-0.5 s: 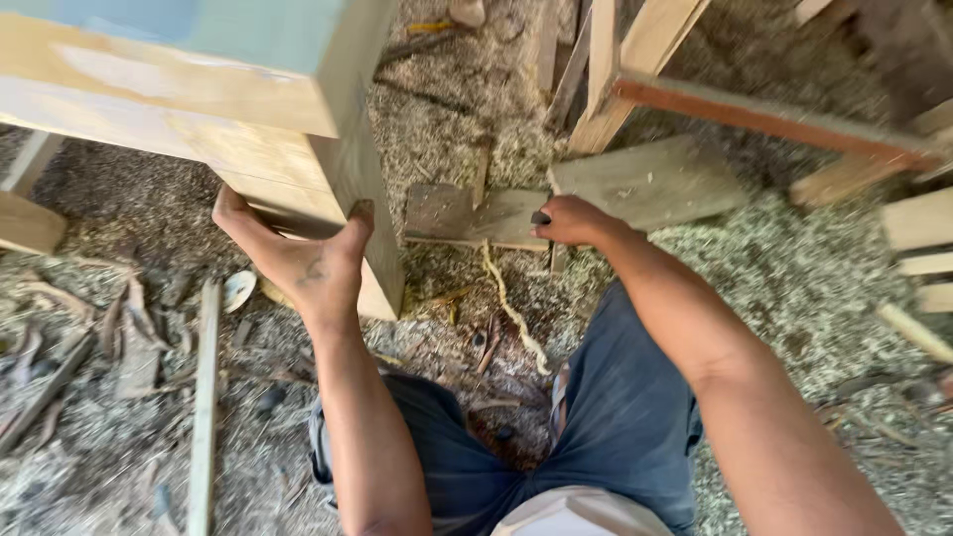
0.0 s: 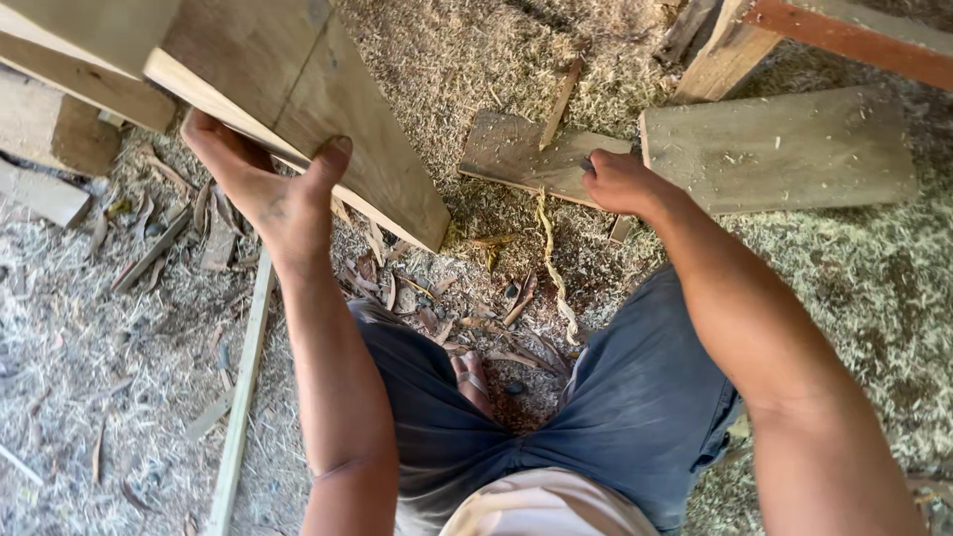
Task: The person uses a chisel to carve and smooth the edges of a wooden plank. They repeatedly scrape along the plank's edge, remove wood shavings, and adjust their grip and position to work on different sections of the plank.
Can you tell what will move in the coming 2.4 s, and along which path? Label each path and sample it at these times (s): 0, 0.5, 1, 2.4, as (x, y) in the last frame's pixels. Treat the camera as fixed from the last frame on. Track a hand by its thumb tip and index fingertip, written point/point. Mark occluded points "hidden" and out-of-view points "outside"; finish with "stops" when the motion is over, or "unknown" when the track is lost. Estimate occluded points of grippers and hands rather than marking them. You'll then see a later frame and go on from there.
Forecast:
dark-handled chisel: (590, 165) (610, 196) (661, 202) (586, 208)
left hand: (338, 139)/(218, 99) (313, 153)/(165, 118) (282, 147)/(166, 79) (199, 239)/(227, 187)
right hand: (586, 176)/(594, 170) (566, 192)/(567, 191) (602, 203)/(596, 200) (554, 213)/(575, 222)

